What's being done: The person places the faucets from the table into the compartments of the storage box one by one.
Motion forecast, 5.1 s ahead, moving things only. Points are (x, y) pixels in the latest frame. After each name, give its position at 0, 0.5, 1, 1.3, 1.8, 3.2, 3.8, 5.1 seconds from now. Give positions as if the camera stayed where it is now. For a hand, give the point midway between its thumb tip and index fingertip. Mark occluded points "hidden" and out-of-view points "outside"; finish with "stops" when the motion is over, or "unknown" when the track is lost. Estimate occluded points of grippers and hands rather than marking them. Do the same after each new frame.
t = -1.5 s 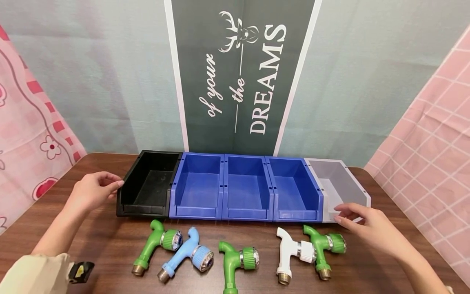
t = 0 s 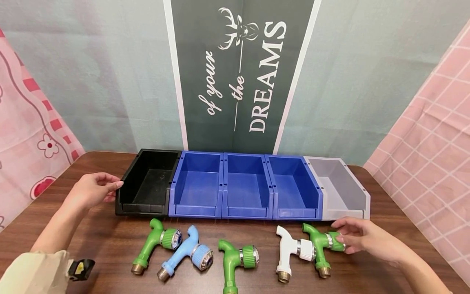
green faucet: (322, 243) (322, 243) (326, 241) (330, 240) (339, 228) (347, 188) (341, 182) (330, 188)
right hand: (343, 237) (342, 236) (348, 232) (353, 229) (364, 217) (374, 179) (366, 173) (343, 178)

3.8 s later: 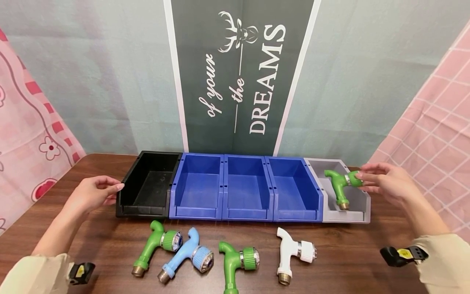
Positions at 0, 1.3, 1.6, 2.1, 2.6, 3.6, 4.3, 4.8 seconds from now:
green faucet: (341, 183) (330, 190) stops
right hand: (366, 174) (343, 179) (343, 179) (347, 179) (352, 179) (344, 187) (331, 204) (324, 217)

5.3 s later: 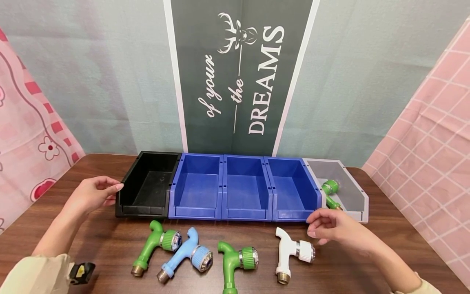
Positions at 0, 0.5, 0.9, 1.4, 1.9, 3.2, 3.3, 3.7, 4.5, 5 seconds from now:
white faucet: (290, 251) (290, 251) (291, 250) (290, 250) (291, 249) (293, 248) (293, 248) (295, 246) (299, 230) (302, 215)
right hand: (316, 231) (314, 244) (313, 251) (312, 252) (312, 247) (312, 237) (312, 236) (314, 233) (318, 217) (322, 202)

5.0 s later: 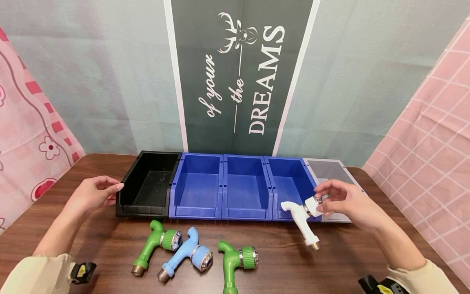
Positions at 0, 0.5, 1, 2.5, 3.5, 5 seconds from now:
white faucet: (302, 215) (301, 198) (297, 190) (286, 185) (283, 188) (284, 189)
right hand: (322, 202) (321, 186) (319, 177) (302, 173) (297, 177) (300, 180)

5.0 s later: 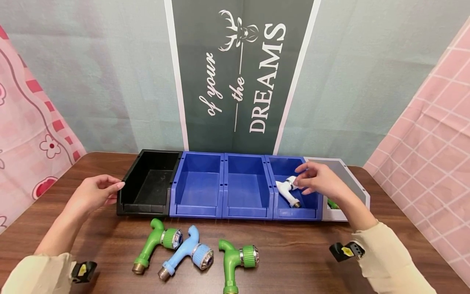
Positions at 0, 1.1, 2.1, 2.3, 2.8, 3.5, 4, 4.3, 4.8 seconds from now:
right hand: (301, 179) (285, 197) (261, 232) (258, 239) (255, 253) (254, 258) (254, 251) (253, 246) (253, 241)

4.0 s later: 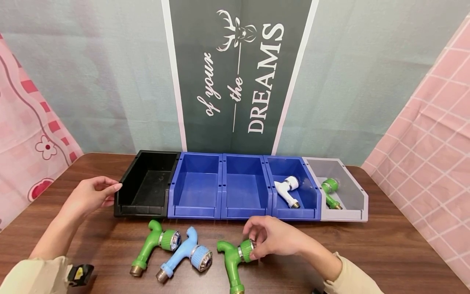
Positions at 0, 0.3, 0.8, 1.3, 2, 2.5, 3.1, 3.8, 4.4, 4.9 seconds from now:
green faucet: (235, 258) (236, 256) (237, 254) (241, 239) (247, 215) (249, 203) (249, 192) (246, 184) (244, 180) (240, 183)
right hand: (253, 252) (252, 247) (252, 242) (258, 226) (264, 203) (266, 191) (266, 180) (261, 172) (257, 168) (251, 170)

